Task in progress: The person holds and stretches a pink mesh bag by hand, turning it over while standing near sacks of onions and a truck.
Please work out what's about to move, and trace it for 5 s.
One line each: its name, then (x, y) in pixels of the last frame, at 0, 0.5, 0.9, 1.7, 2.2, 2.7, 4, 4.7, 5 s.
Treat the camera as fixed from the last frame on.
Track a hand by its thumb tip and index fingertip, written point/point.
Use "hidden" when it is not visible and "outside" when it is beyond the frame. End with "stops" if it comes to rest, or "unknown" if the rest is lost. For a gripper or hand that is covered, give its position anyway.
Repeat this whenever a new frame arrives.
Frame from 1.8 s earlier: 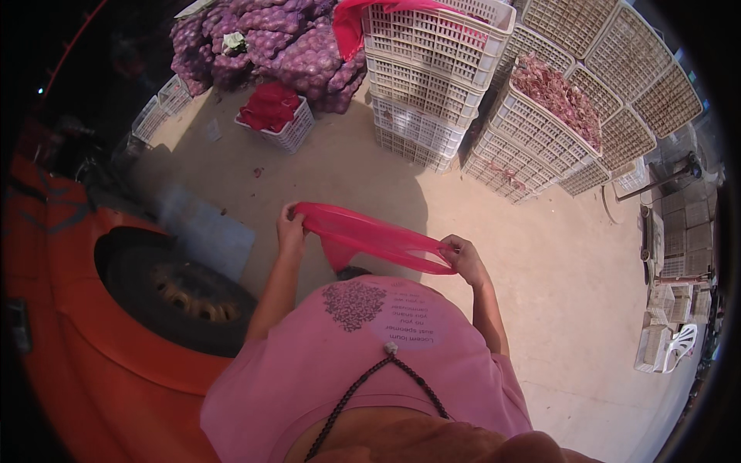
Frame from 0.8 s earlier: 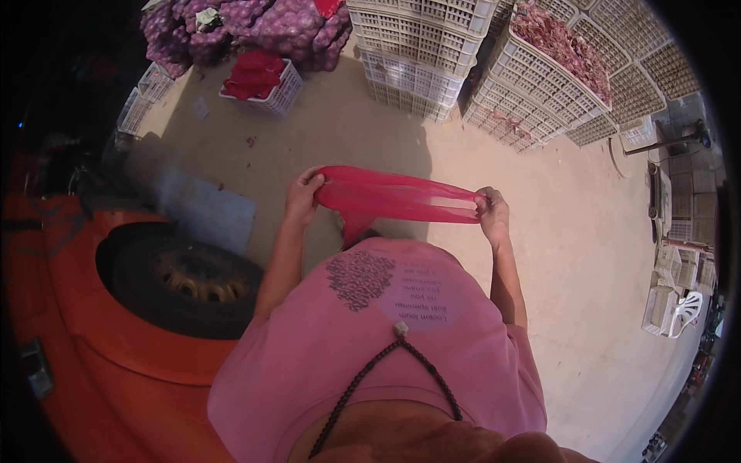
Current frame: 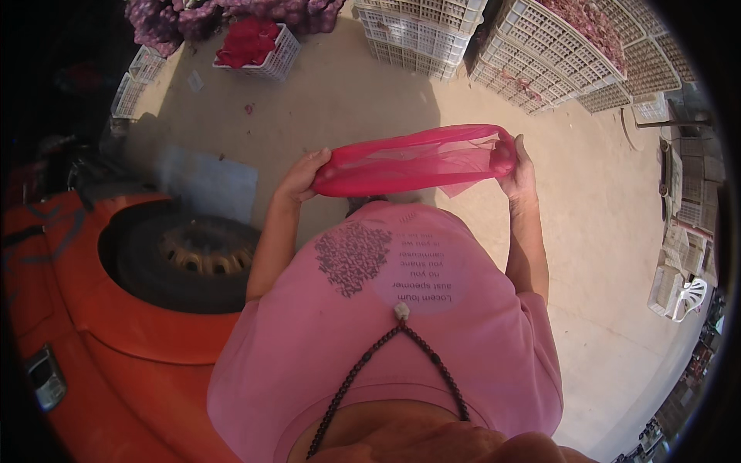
pink mesh bag: (411, 161) (391, 163) (392, 160) (395, 157) (387, 171) (383, 150) (376, 162) (382, 150) (387, 152)
left hand: (325, 149)/(339, 156) (310, 149)/(306, 143) (318, 147)/(322, 141) (319, 147)/(319, 137) (297, 141)/(298, 133) (308, 135)/(319, 131) (296, 135)/(299, 131) (289, 127)/(299, 128) (307, 136)/(307, 129)
right hand: (511, 137)/(498, 137) (472, 158)/(467, 164) (481, 153)/(476, 149) (487, 152)/(484, 152) (448, 182)/(451, 193) (473, 152)/(468, 151) (451, 178)/(448, 169) (467, 163)/(461, 152) (480, 153)/(477, 150)

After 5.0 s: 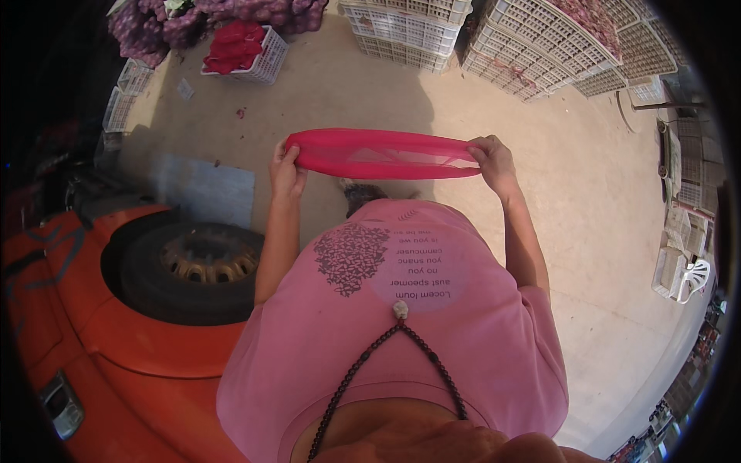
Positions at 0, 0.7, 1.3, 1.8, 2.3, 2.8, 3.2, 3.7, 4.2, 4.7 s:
pink mesh bag: (382, 154) (394, 139) (416, 150) (399, 152) (381, 156) (382, 159) (400, 157) (378, 154) (412, 163) (355, 159)
left hand: (300, 143)/(299, 135) (304, 139)/(307, 133) (333, 159)/(342, 157) (284, 149)/(313, 143) (299, 149)/(305, 141) (290, 143)/(299, 137) (327, 147)/(340, 146) (303, 141)/(300, 133) (337, 167)/(352, 161) (278, 134)/(285, 127)
right hand: (477, 150)/(473, 147) (480, 130)/(478, 129) (509, 121)/(500, 109) (490, 123)/(480, 123) (478, 141)/(476, 140) (469, 165)/(463, 156) (493, 141)/(491, 138) (463, 163)/(460, 150) (493, 127)/(486, 122) (431, 184)/(425, 177)

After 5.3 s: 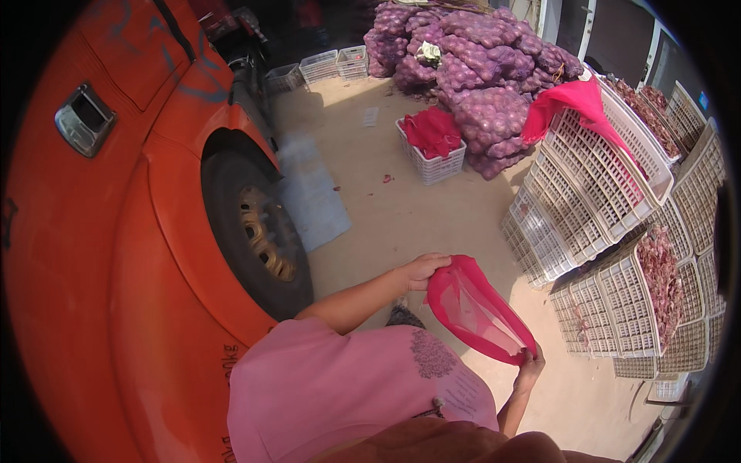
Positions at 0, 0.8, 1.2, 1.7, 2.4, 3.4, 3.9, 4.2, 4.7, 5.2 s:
pink mesh bag: (477, 310) (462, 308) (493, 335) (467, 307) (461, 296) (391, 206) (419, 136) (430, 108) stops
left hand: (451, 260)/(461, 267) (431, 250)/(432, 246) (447, 299)/(456, 306) (436, 246)/(439, 244) (424, 234)/(426, 234) (341, 165)/(354, 163) (356, 176)/(362, 176) (363, 167)/(367, 167) (370, 161)/(374, 162) (361, 165)/(365, 166)
right hand: (529, 349)/(530, 340) (502, 355)/(509, 346) (561, 352)/(557, 345) (519, 352)/(523, 342) (519, 323)/(508, 323) (428, 214)/(430, 202) (441, 129)/(442, 127) (440, 108)/(447, 101) (493, 125)/(497, 119) (555, 133)/(558, 135)

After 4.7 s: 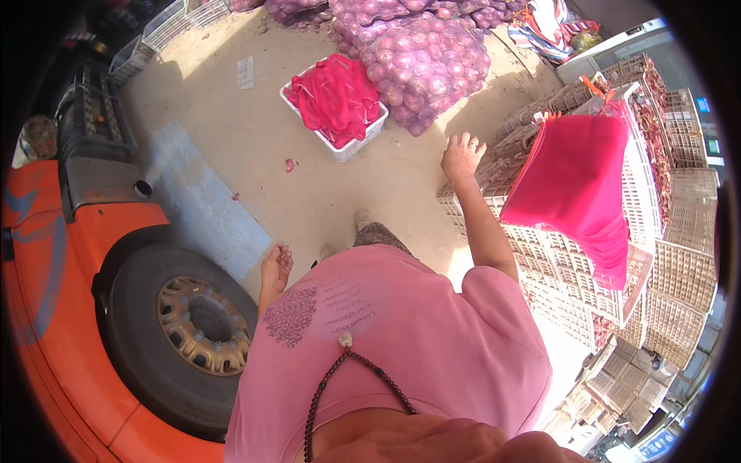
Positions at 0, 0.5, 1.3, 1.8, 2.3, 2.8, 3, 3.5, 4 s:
pink mesh bag: (573, 179) (579, 184) (376, 329) (314, 386) (282, 405) (300, 390) (312, 385) (328, 380) (300, 370)
left hand: (277, 248)/(282, 244) (267, 252)/(272, 250) (340, 324)/(351, 327) (361, 369)/(372, 370) (312, 379)/(312, 374) (307, 348)/(314, 341) (285, 338)/(291, 332) (282, 349)/(284, 344) (249, 332)/(251, 325)
right hand: (452, 153)/(458, 138) (547, 192)/(549, 189) (355, 340)/(355, 336) (361, 371)/(372, 367) (328, 367)/(330, 368) (339, 368)/(340, 370) (369, 364)/(370, 366) (398, 343)/(399, 340) (401, 339)/(398, 336)

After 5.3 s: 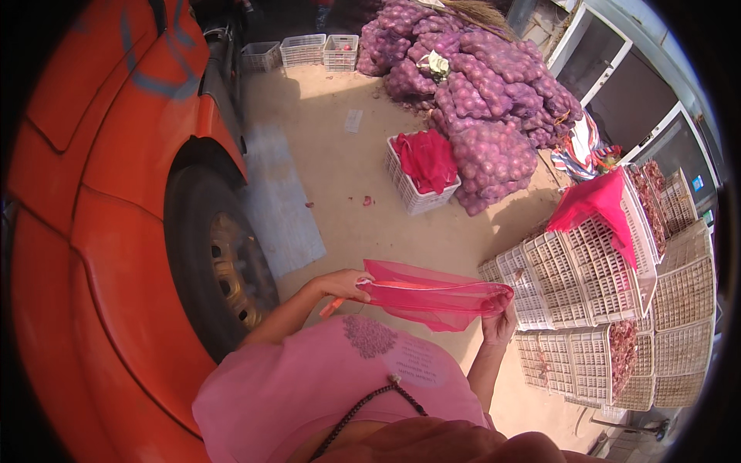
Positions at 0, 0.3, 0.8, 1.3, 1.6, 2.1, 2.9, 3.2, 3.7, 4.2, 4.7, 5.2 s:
pink mesh bag: (431, 295) (410, 294) (385, 280) (393, 285) (382, 284) (393, 278) (408, 287) (389, 280) (380, 281) (387, 283) (416, 290) (446, 305)
left hand: (368, 291)/(371, 280) (342, 260)/(343, 255) (330, 244)/(334, 245) (331, 235)/(331, 236) (315, 239)/(314, 234) (322, 232)/(338, 236) (348, 260)/(352, 262) (320, 231)/(338, 237) (325, 242)/(330, 236) (321, 224)/(331, 224) (379, 236)/(384, 233) (410, 217)/(416, 215)
right hand: (513, 297)/(511, 292) (489, 297)/(483, 292) (461, 301)/(460, 295) (468, 301)/(460, 305) (453, 302)/(448, 307) (478, 295)/(469, 294) (485, 293)/(477, 292) (471, 298)/(461, 297) (452, 305)/(451, 301) (448, 307)/(443, 297) (469, 337)/(472, 333) (476, 355)/(479, 341)

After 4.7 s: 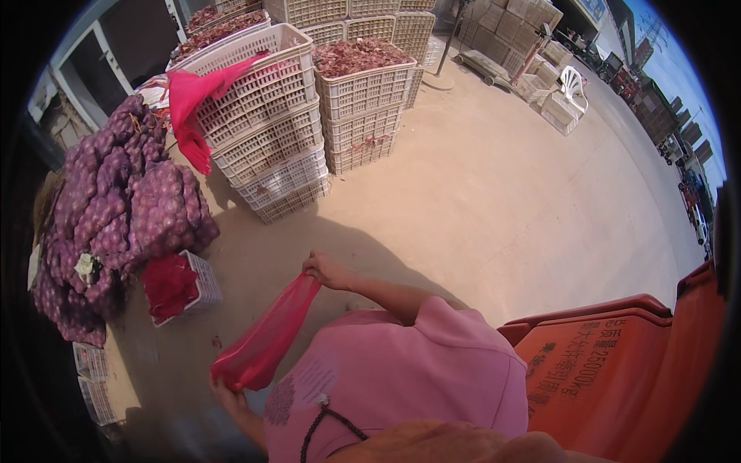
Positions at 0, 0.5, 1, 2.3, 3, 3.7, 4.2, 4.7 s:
pink mesh bag: (266, 336) (273, 311) (273, 313) (250, 384) (257, 347) (264, 339) (266, 371) (263, 362)
left hand: (224, 375)/(223, 366) (200, 349)/(199, 339) (222, 350)/(226, 340) (246, 453)/(244, 440) (241, 401)/(237, 398) (228, 396)/(237, 392) (239, 420)/(235, 420) (222, 401)/(215, 399)
right hand: (308, 272)/(305, 269) (316, 281)/(302, 274) (316, 254)/(314, 256) (232, 313)/(232, 313) (252, 268)/(242, 265) (271, 246)/(272, 260) (287, 317)/(284, 318) (296, 300)/(292, 301)

